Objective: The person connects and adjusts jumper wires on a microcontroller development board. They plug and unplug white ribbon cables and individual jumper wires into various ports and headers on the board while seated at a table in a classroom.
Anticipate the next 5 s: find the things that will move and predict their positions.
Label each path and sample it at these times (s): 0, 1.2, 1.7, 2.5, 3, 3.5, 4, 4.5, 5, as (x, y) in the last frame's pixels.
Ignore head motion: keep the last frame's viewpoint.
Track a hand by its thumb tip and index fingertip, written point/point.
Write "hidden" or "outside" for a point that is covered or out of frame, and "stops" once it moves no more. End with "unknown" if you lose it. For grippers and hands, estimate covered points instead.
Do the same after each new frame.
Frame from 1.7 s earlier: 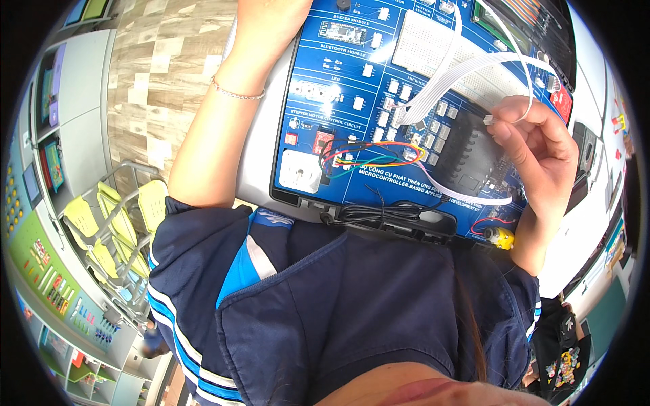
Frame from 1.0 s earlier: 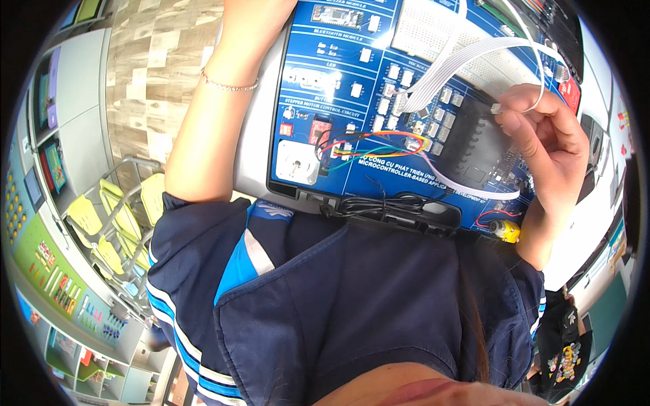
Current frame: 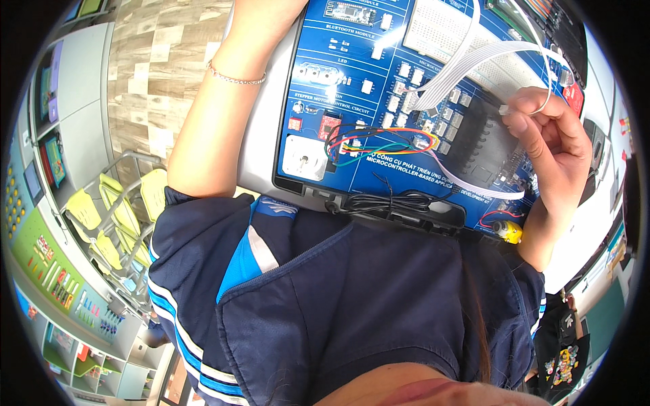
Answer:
thin white connector cable: (535, 36) (511, 29) (510, 30) (518, 50) (514, 58) stops
left hand: outside outside (396, 50)/outside (386, 81)/outside (385, 85)/outside (375, 86)/outside (374, 87)/outside (381, 88)/outside (382, 86)/outside
right hand: (517, 126)/(521, 101) (510, 118)/(509, 93) (497, 88)/(498, 73) (511, 104)/(522, 68) unknown

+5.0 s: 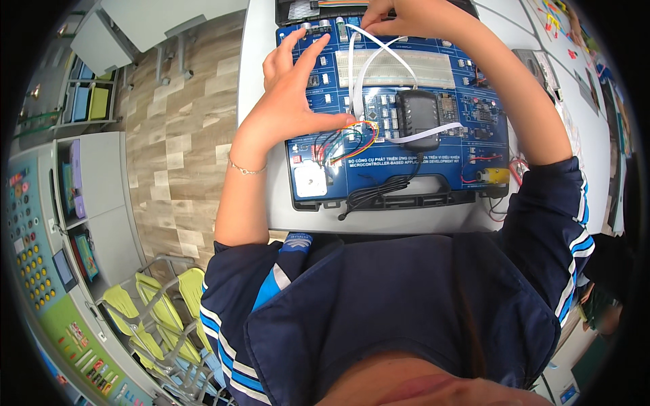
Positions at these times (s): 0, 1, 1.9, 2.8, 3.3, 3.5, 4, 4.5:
white ribbon cable with pinkish tint: (426, 133) (426, 133) (423, 123) (420, 130) (440, 118) (431, 140) (392, 167) (395, 172)
left hand: (346, 124)/(333, 40) (346, 125)/(336, 41) (337, 119)/(326, 38) (335, 118)/(324, 38) (334, 117)/(318, 38) (334, 119)/(309, 36) (341, 118)/(308, 35) (341, 118)/(306, 35)
right hand: (374, 30)/(370, 24) (417, 50)/(419, 41) (466, 136)/(467, 121) (468, 132)/(467, 126) (489, 108)/(486, 103) (470, 138)/(469, 127) (390, 138)/(391, 129) (390, 136)/(390, 135)

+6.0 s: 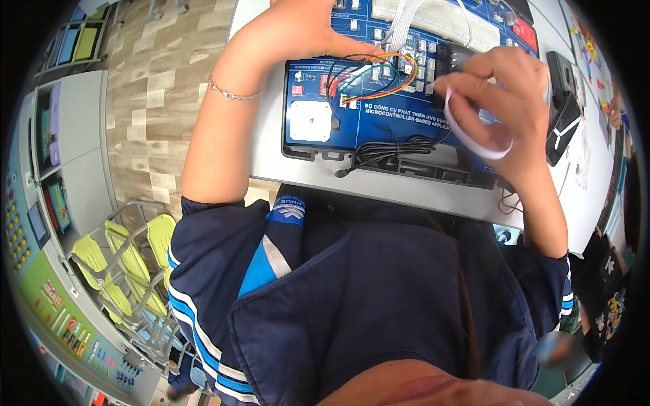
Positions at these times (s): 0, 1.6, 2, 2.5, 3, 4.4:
white ribbon cable with pinkish tint: (472, 145) outside outside (507, 8) (476, 44) (491, 41)
left hand: (368, 60)/outside outside (399, 10)/outside outside (370, 18)/(374, 8) (380, 39)/(389, 40)
right hand: (460, 95)/(455, 86) (517, 27)/outside (462, 35)/(458, 5) (446, 25)/(439, 8) (411, 66)/(403, 56) (417, 44)/(408, 17)

